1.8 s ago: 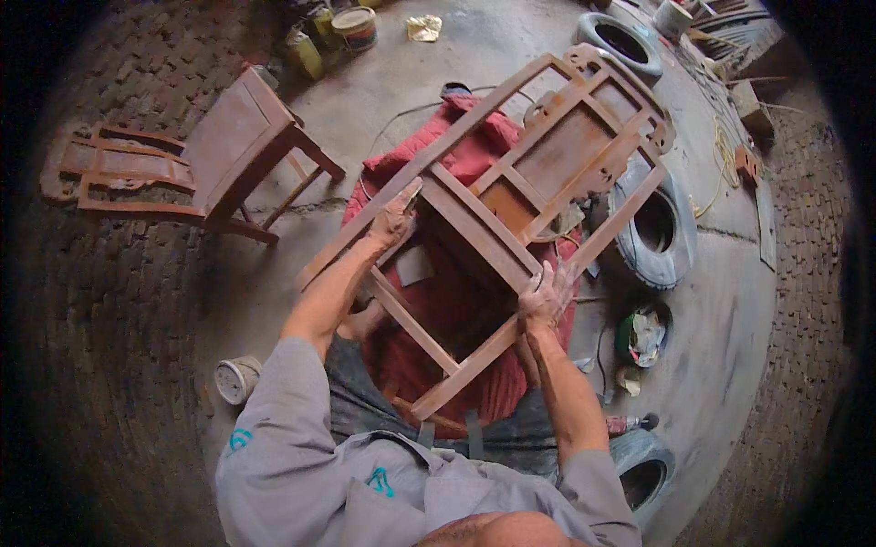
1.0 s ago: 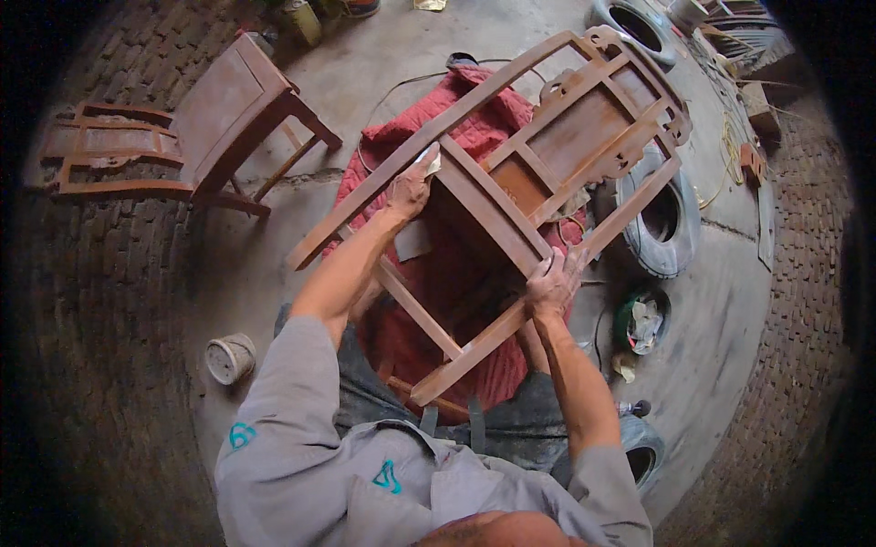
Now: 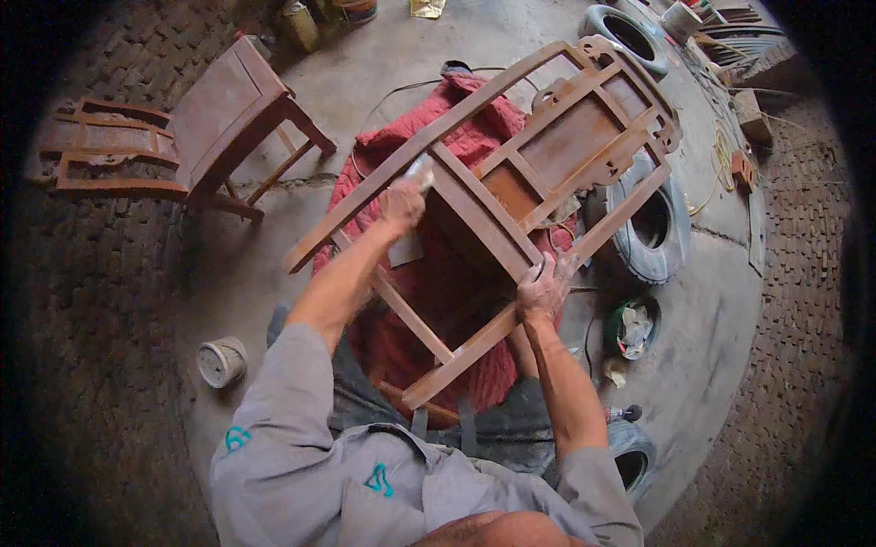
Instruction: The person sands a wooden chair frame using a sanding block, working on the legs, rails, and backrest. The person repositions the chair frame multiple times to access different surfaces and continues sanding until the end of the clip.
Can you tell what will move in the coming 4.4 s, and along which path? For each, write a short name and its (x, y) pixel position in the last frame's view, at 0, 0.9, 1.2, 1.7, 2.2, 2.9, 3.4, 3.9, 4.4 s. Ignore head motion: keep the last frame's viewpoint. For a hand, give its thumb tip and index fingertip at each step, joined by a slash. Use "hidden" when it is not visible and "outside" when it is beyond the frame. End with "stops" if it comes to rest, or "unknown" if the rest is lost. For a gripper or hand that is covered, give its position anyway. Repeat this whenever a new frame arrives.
sanding block with sandpaper: (422, 174) (504, 284) (480, 259) (499, 276) (509, 286) (523, 301) (526, 299) (469, 226) (452, 182)
left hand: (421, 199)/(435, 177) (486, 295)/(505, 284) (465, 270)/(491, 256) (485, 277)/(518, 268) (491, 288)/(520, 275) (518, 305)/(532, 281) (518, 304)/(540, 285) (461, 230)/(484, 213) (447, 204)/(457, 175)
right hand: (538, 267)/(550, 254) (540, 271)/(563, 246) (547, 274)/(575, 256) (558, 276)/(582, 270) stops

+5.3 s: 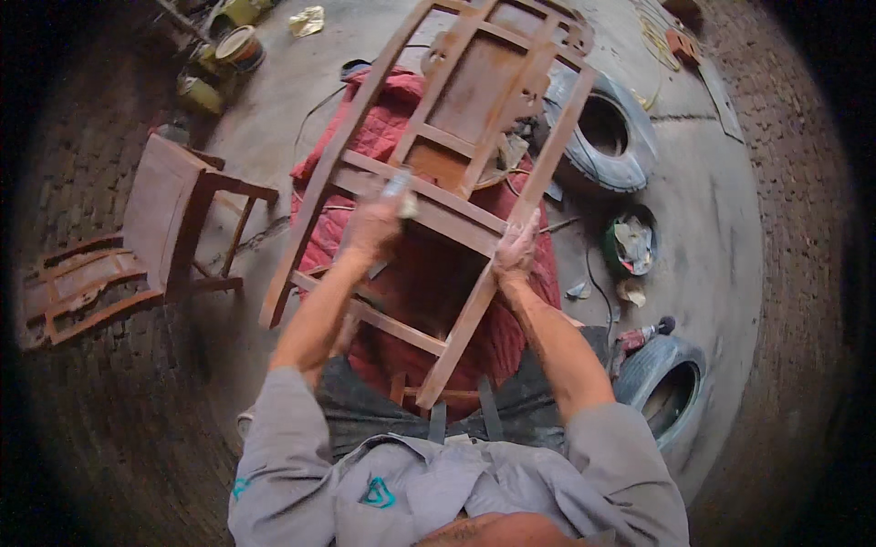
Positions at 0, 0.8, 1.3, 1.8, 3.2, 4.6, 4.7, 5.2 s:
sanding block with sandpaper: (402, 196) (413, 198) (436, 304) (475, 326) (491, 214) (477, 207) (474, 189) (503, 154)
left hand: (390, 217)/(400, 195) (405, 213)/(419, 194) (427, 297)/(410, 267) (458, 307)/(459, 296) (328, 217)/(310, 212) stops
right hand: (517, 224)/(537, 209) (515, 229)/(538, 211) (483, 263)/(496, 231) (477, 304)/(466, 292) (506, 223)/(475, 194) (490, 220)/(466, 195) (501, 197)/(476, 173) (506, 176)/(490, 148)

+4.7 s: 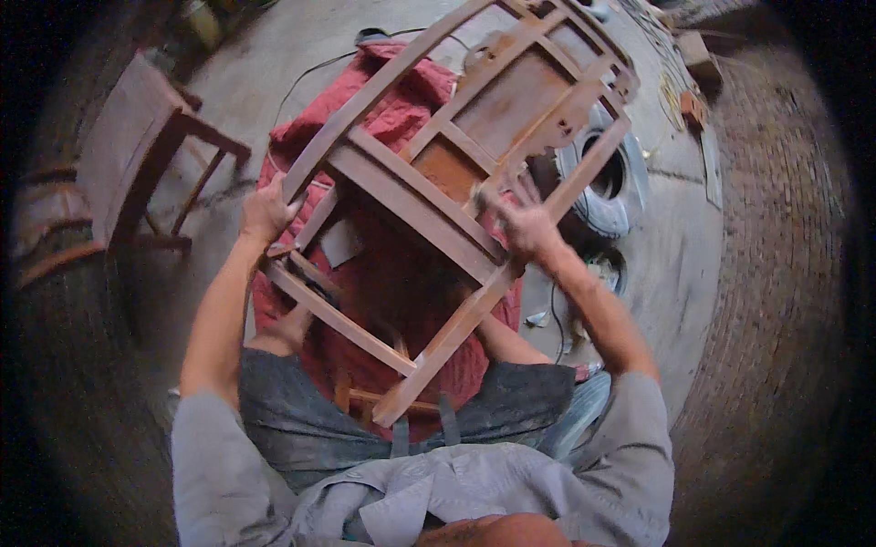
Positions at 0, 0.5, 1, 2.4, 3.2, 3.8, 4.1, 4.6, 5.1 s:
sanding block with sandpaper: (478, 202) (516, 174) (493, 192) (419, 164) (431, 170) (440, 126) (454, 107) (422, 153) (463, 117)
right hand: (503, 218)/(486, 187) (513, 196)/(506, 165) (502, 212)/(490, 179) (432, 175)/(411, 145) (440, 186)/(424, 155) (446, 153)/(429, 125) (462, 131)/(448, 101) (439, 164)/(416, 140) (461, 126)/(453, 97)

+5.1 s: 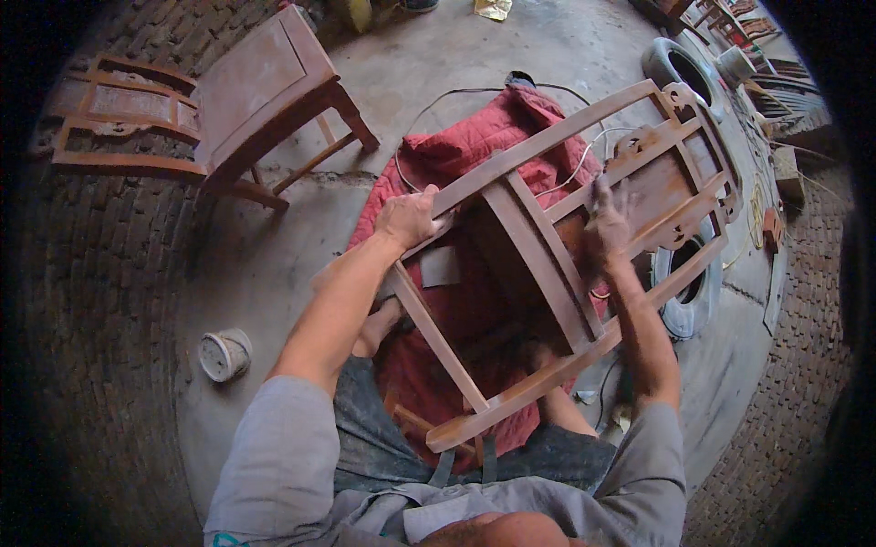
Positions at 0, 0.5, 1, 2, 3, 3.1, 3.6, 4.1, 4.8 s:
sanding block with sandpaper: (598, 196) (560, 215) (579, 204) (561, 211) (595, 285) (585, 276) (572, 219) (558, 237) (554, 237)
left hand: (441, 218)/(431, 195) (445, 220)/(435, 173) (449, 212)/(444, 168) (448, 220)/(442, 181) (435, 212)/(433, 179) stops
right hand: (594, 203)/(597, 174) (572, 235)/(564, 203) (579, 224)/(575, 194) (572, 234)/(563, 208) (595, 308)/(597, 275) (590, 290)/(589, 260) (566, 243)/(565, 212) (562, 247)/(549, 224) (563, 258)/(557, 226)

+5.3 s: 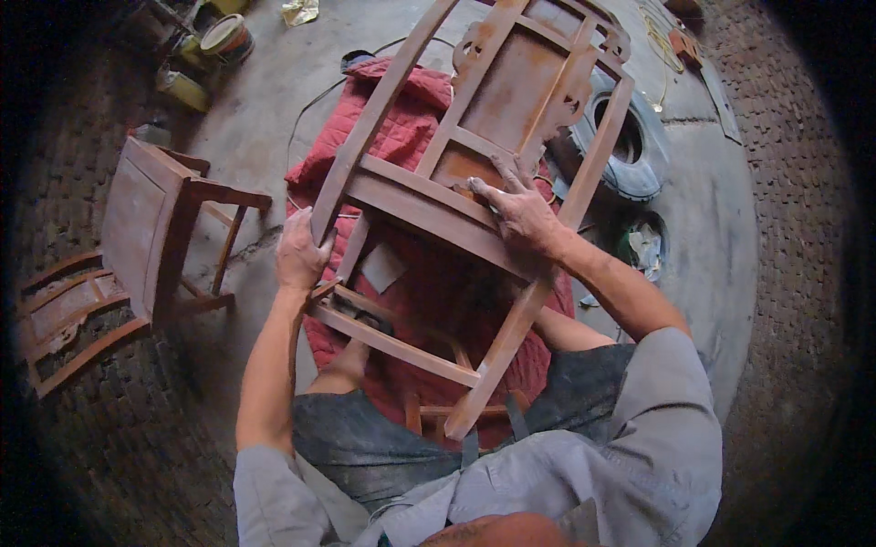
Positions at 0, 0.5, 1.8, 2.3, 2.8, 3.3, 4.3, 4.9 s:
sanding block with sandpaper: (479, 190) (454, 173) (459, 159) (506, 198) (496, 201) (509, 193) (467, 152) (439, 177)
right hand: (489, 204)/(466, 179) (461, 189)/(449, 163) (463, 174)/(457, 147) (514, 205)/(500, 197) (507, 208)/(497, 202) (521, 194)/(507, 183) (482, 168)/(463, 142) (454, 190)/(438, 174)

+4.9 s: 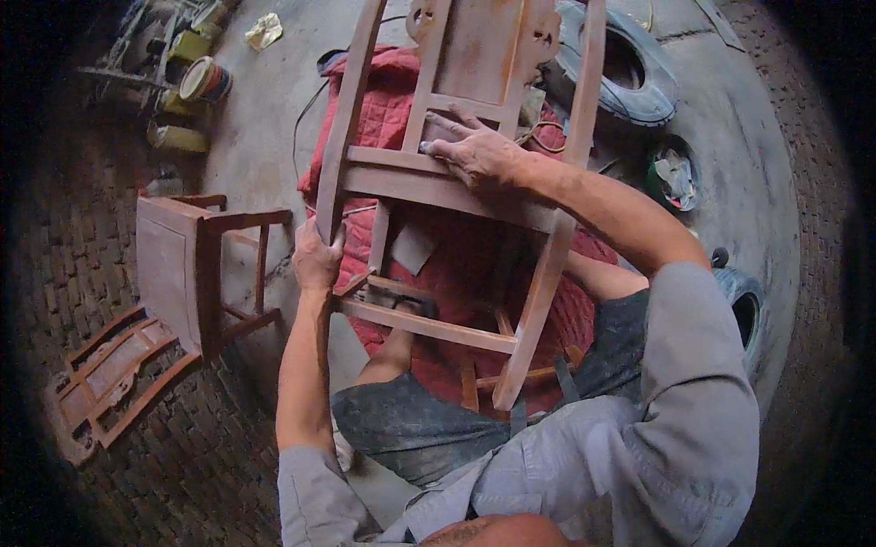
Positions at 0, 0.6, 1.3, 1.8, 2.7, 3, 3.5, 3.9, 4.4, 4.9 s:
sanding block with sandpaper: (433, 149) (468, 150) (453, 117) (482, 153) (526, 341) (522, 358) (492, 308) (415, 175) (445, 166) (446, 168)
wooden chair frame: (449, 181) (445, 177) (453, 174) (449, 177) (479, 190) (479, 190) (479, 190) (462, 186) stops
left hand: (341, 227)/(319, 218) (339, 226)/(317, 215) (344, 223)/(322, 211) (346, 224)/(318, 207) (482, 346)/(475, 324) (495, 336)/(513, 323) (486, 309)/(491, 274) (427, 172)/(440, 160) (447, 173)/(476, 162) (436, 171)/(467, 155)
right hand: (452, 158)/(431, 147) (487, 163)/(466, 142) (479, 135)/(454, 114) (476, 158)/(473, 126) (524, 326)/(526, 320) (534, 337)/(529, 336) (488, 287)/(490, 294) (535, 147)/(552, 116) (545, 150)/(559, 118) (544, 153)/(555, 124)

